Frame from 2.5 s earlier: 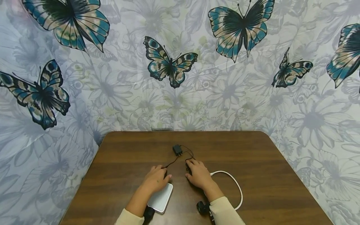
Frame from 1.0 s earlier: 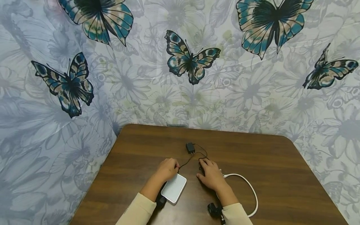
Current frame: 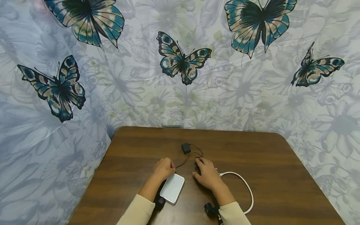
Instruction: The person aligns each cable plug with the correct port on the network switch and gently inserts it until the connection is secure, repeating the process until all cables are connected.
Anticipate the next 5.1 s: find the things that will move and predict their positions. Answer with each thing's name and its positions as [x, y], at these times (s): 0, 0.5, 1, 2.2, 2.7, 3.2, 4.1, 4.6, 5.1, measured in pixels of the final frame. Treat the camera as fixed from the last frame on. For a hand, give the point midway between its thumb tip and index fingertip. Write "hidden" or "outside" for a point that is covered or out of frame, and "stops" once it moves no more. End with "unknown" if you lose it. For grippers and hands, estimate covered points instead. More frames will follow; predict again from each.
left hand: [173, 172] [173, 170] [180, 164] stops
right hand: [194, 167] [194, 163] [188, 162] [184, 163] stops

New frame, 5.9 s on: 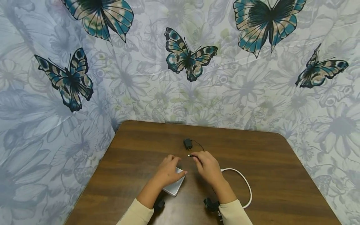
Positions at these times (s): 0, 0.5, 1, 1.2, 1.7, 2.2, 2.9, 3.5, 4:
white network switch: [174, 182] [174, 182] [174, 182] [175, 182] [176, 180] [176, 179] [176, 173] [178, 170] [180, 169]
left hand: [184, 167] [182, 173] [183, 177] [182, 177] [183, 178] [180, 178] [180, 173] [183, 169] [185, 167]

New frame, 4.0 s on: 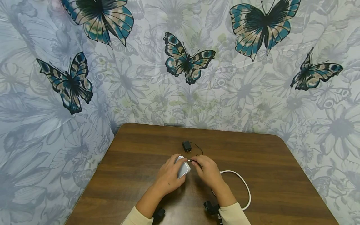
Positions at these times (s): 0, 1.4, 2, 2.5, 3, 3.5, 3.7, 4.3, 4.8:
right hand: [191, 163] [190, 165] [191, 166] [191, 169] [192, 170] stops

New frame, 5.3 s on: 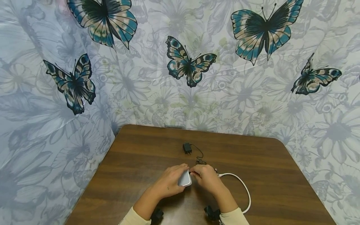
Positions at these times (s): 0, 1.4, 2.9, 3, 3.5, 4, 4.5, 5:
white network switch: [182, 178] [182, 179] [174, 179] stops
left hand: [186, 178] [187, 180] [180, 176] stops
right hand: [190, 175] [189, 174] [199, 168] [200, 169] [205, 170] [207, 172] [208, 175] [210, 179]

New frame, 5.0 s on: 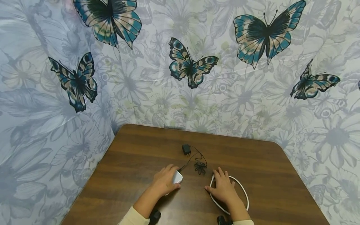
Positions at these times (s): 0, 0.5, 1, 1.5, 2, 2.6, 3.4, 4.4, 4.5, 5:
white ethernet cable: [242, 186] [242, 186] [243, 187] [246, 190] [245, 186] [239, 182] [226, 178] [223, 174] stops
left hand: [179, 178] [179, 179] [178, 178] [178, 177] [181, 174] [185, 173] [193, 175] [193, 176] [193, 178] [192, 180]
right hand: [209, 180] [210, 180] [211, 180] [212, 181] [213, 181] [207, 177] [194, 181] [193, 181] [193, 182] [190, 183]

